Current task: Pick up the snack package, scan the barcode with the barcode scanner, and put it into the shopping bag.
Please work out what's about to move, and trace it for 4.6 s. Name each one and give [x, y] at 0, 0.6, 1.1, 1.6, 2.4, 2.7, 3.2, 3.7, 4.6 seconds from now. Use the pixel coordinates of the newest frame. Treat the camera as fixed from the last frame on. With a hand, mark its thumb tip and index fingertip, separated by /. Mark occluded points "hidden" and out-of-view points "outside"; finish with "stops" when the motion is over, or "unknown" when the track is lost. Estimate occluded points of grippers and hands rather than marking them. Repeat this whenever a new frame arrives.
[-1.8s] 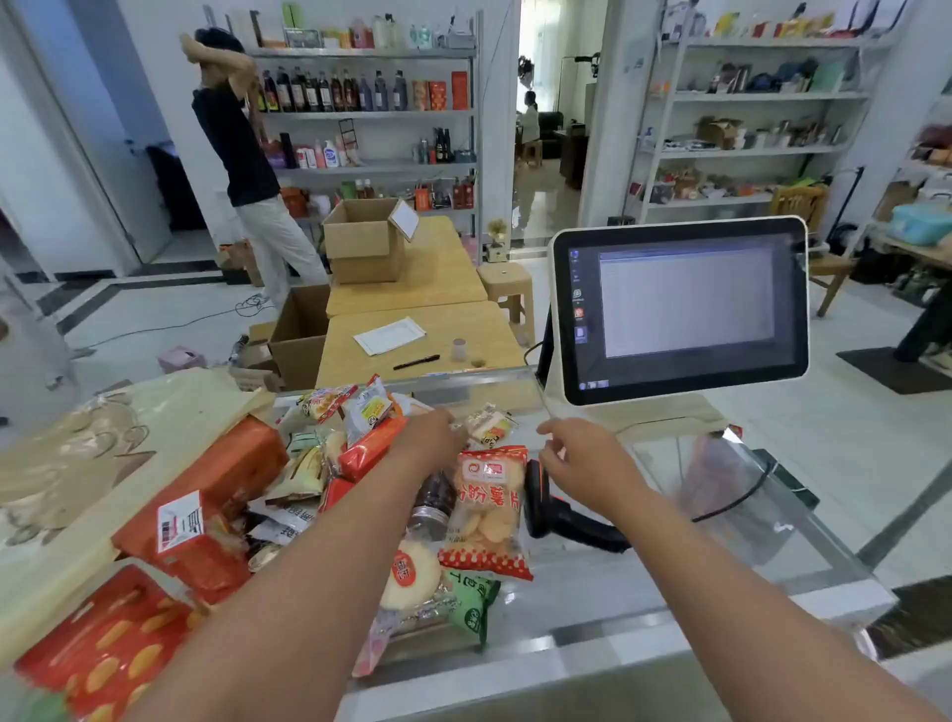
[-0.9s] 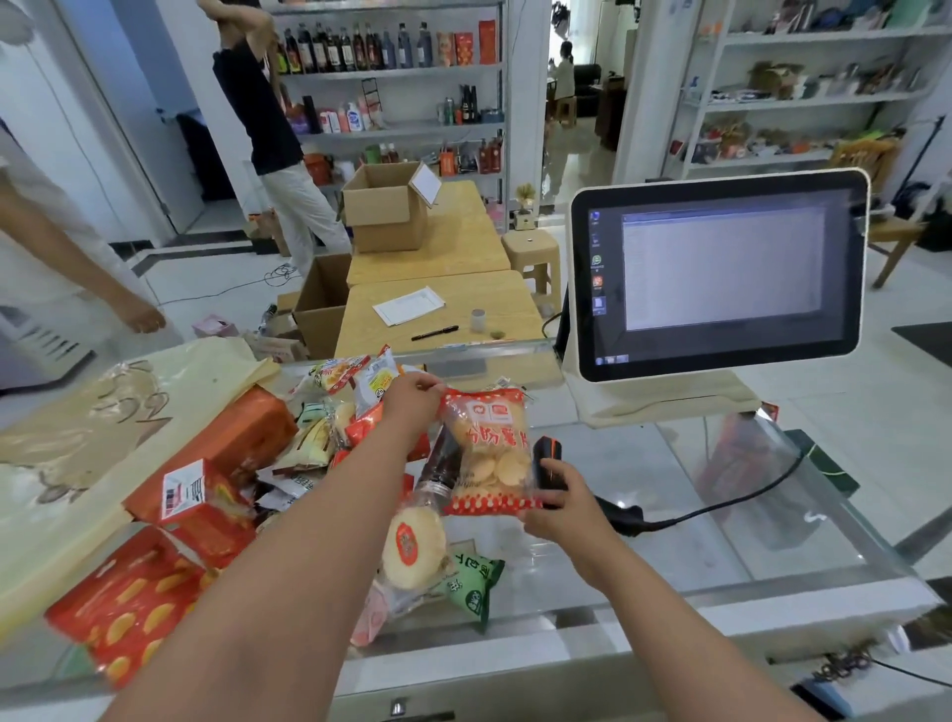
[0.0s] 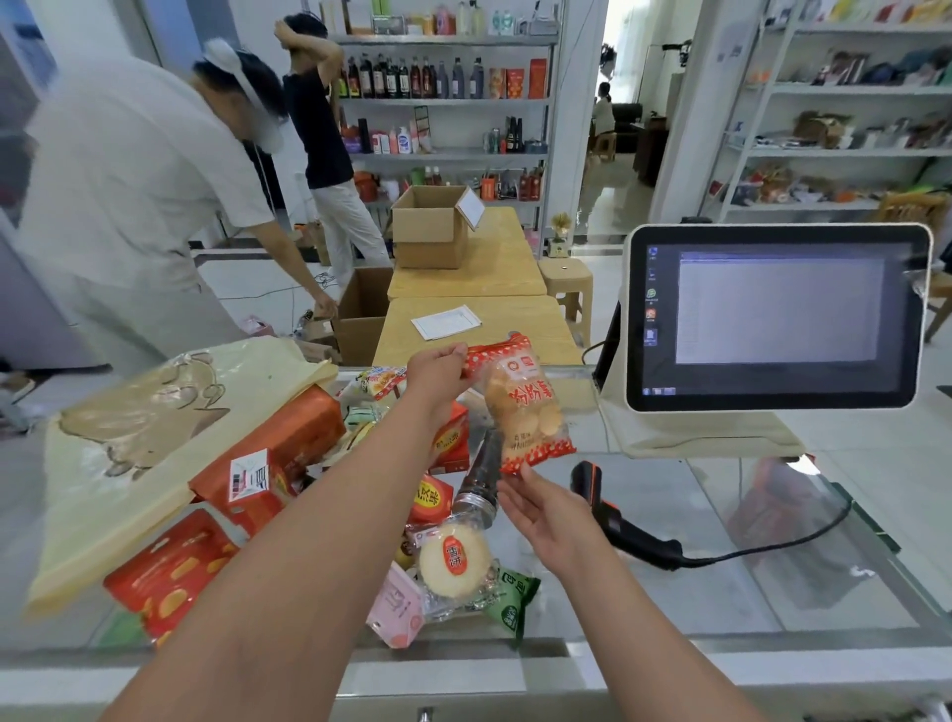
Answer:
red and clear snack package: [521, 405] [493, 405] [491, 409] [480, 400] [494, 416] [512, 384] [520, 364] [536, 366] [555, 414]
left hand: [466, 350]/[470, 349] [425, 343]/[417, 347] [446, 338]/[456, 336] [414, 359]/[431, 347] [418, 361]/[432, 360] [437, 326]/[431, 335] [528, 353]/[519, 355] [540, 355]/[531, 345] [566, 419]/[533, 387]
right hand: [517, 465]/[506, 469] [505, 481]/[508, 482] [548, 435]/[521, 450] [541, 402]/[528, 415] [577, 396]/[564, 411] [593, 367]/[580, 382] [553, 437]/[529, 424] [528, 420]/[519, 435] [591, 503]/[588, 500]

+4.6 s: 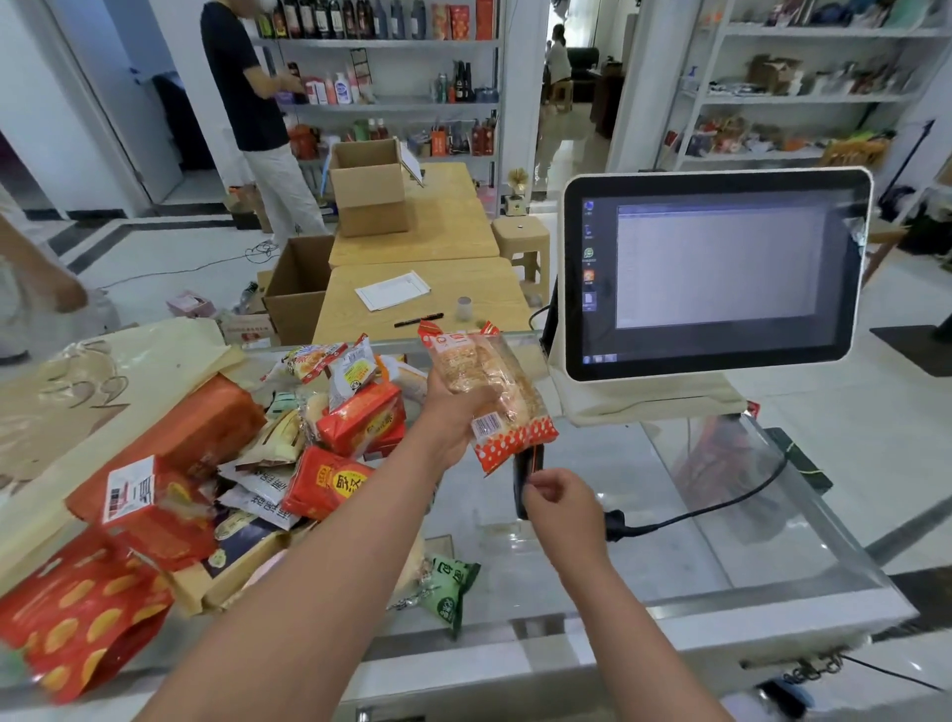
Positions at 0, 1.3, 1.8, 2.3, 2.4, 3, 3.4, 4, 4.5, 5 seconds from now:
black barcode scanner: [530, 479] [602, 449] [595, 463] [598, 466] [599, 467] [601, 465] [596, 466] [585, 465] [577, 463] [570, 469]
left hand: [502, 395]/[469, 362] [506, 392]/[449, 357] [500, 393]/[436, 359] stops
right hand: [528, 484]/[526, 480] [582, 479]/[603, 487] [579, 489]/[597, 497] [581, 494]/[595, 500] [580, 493]/[592, 498] [583, 493]/[599, 498] [581, 496]/[595, 499] [575, 496]/[589, 500] [572, 497]/[585, 498] [568, 503]/[581, 503]

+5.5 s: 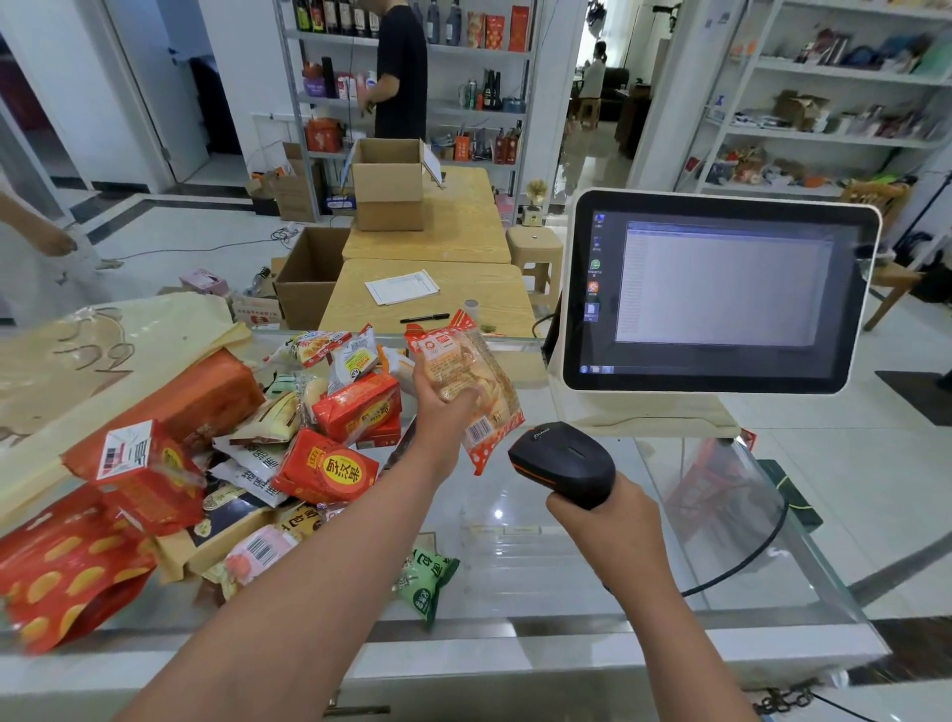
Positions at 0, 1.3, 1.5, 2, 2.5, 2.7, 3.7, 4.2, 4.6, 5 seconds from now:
red and clear snack package: [467, 387] [451, 400] [388, 377] [177, 329] outside outside outside outside hidden hidden
black barcode scanner: [567, 467] [542, 519] stops
pale yellow plastic shopping bag: [92, 384] [92, 384] [92, 384] [92, 384] outside outside outside outside [22, 384] [74, 380]
left hand: [479, 390]/[430, 354] [405, 365]/[422, 357] [318, 357]/[336, 348] [62, 479]/[40, 431] outside/[6, 436] outside outside outside outside [11, 336]/[50, 343]
right hand: [557, 497]/[570, 498] [416, 448]/[467, 392] [388, 415]/[420, 370] [179, 355]/[204, 338] outside outside unknown

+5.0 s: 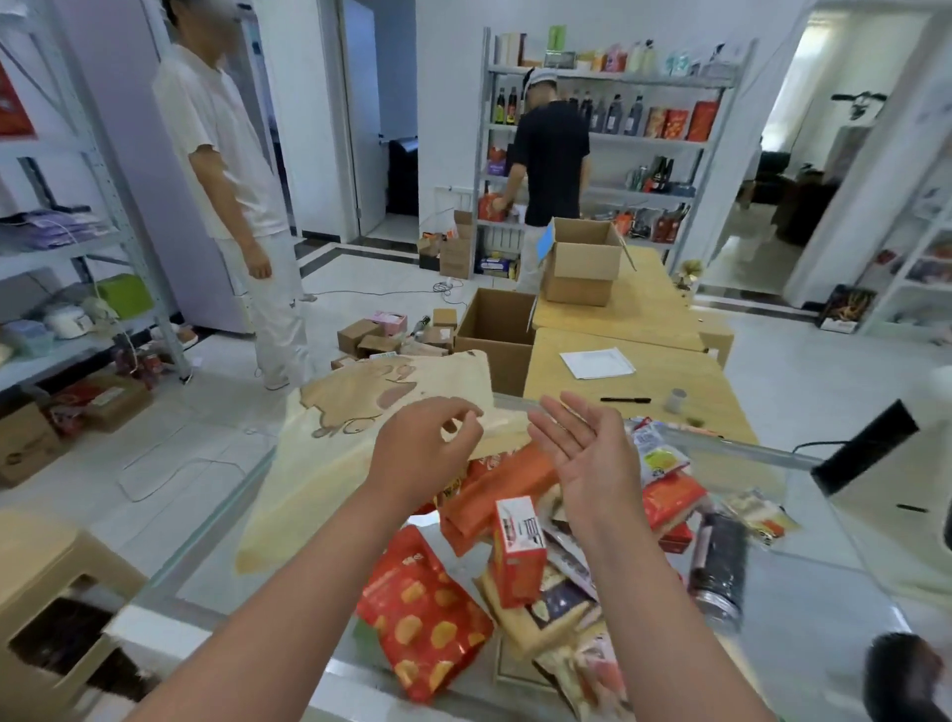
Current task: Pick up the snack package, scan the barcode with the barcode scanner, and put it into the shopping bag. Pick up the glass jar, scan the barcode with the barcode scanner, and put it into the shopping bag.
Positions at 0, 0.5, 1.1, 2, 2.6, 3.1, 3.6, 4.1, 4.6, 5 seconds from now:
black barcode scanner: [904, 680] [904, 680] [904, 680] [904, 680] [904, 680] [904, 680] [932, 697] outside outside outside
glass jar with white label and dark contents: [718, 566] [718, 566] [729, 571] [858, 542] [902, 552] [829, 558] [805, 573] [819, 572] stops
left hand: [475, 411]/[482, 416] [743, 531]/[744, 527] [722, 523]/[728, 524] [863, 578]/[842, 514] [884, 510]/[872, 526] [858, 546]/[827, 531] [851, 584]/[792, 546] [862, 587]/[795, 531] [872, 589]/[806, 537] [868, 587]/[801, 536]
right hand: [584, 405]/[558, 397] [786, 547]/[775, 544] [715, 565]/[718, 576] [903, 543]/[896, 534] [928, 586]/outside outside outside outside outside outside

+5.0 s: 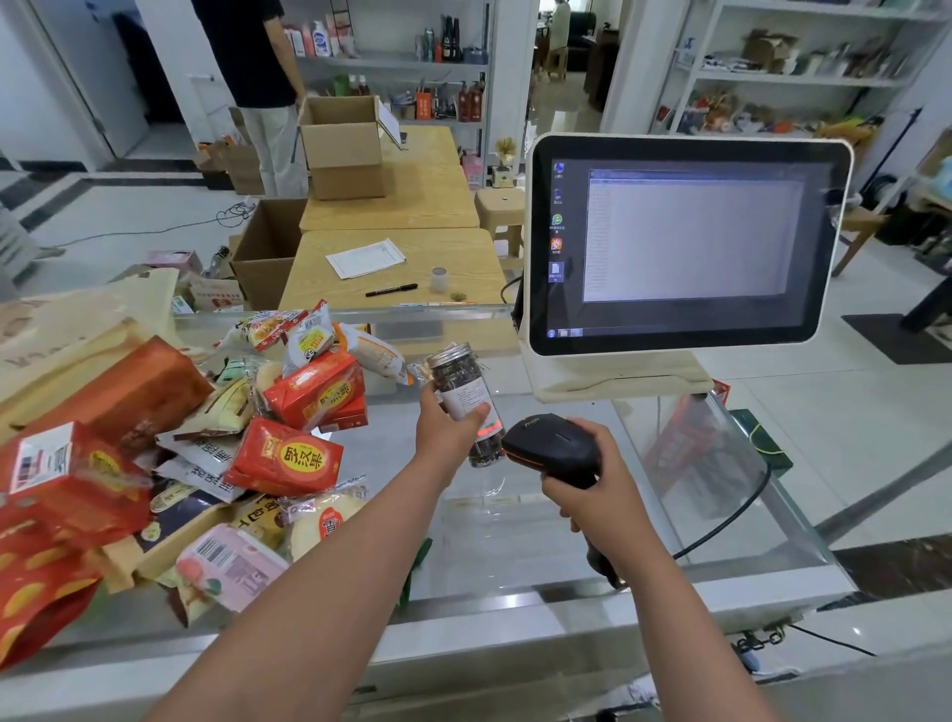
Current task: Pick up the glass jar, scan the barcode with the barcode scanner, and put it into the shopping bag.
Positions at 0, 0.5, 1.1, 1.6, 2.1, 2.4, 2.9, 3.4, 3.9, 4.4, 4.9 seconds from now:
black barcode scanner: [555, 454] [559, 453] [551, 454] [525, 480] stops
pale yellow plastic shopping bag: [77, 350] [77, 350] [77, 350] [77, 350] [77, 350] [77, 350] outside [21, 357] outside [31, 363] [11, 384]
glass jar with white label and dark contents: [467, 405] [467, 404] [463, 404] [458, 410] [415, 376] [236, 361] outside outside hidden hidden hidden
left hand: [484, 404]/[444, 377] [481, 406]/[441, 378] [478, 405]/[439, 380] [471, 408]/[436, 384] [393, 341]/[402, 343] [129, 315]/[142, 306] outside outside outside outside outside
right hand: [548, 482]/[561, 421] [548, 482]/[565, 422] [539, 479]/[561, 418] [522, 515]/[534, 443] [401, 375]/[426, 356] [214, 352]/[244, 350] outside outside unknown

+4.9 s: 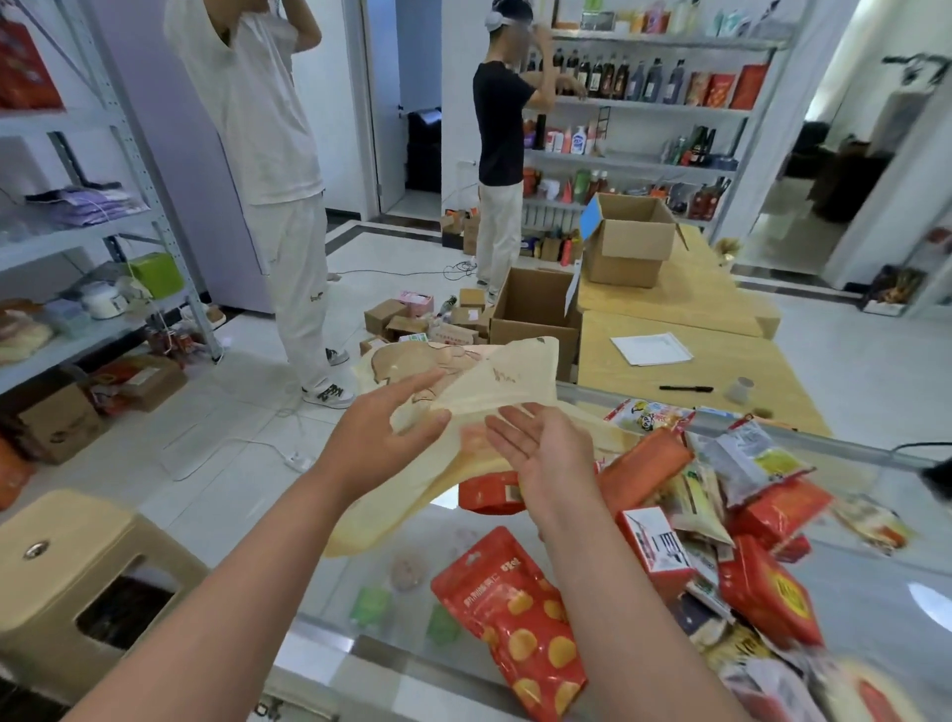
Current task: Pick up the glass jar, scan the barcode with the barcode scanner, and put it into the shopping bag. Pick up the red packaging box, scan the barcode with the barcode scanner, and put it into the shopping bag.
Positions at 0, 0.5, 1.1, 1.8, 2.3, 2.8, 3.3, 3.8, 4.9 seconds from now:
small red box with yellow oval label: [779, 511] [779, 511] [829, 517] outside outside outside outside outside outside
left hand: [449, 408]/[450, 369] [630, 444]/[641, 442] [817, 516]/[791, 471] [945, 525]/[948, 506] outside outside outside outside/[948, 600] outside/[951, 603]
right hand: [530, 412]/[516, 401] [672, 434]/[651, 429] [903, 532]/[876, 524] [929, 593]/outside outside outside outside outside outside

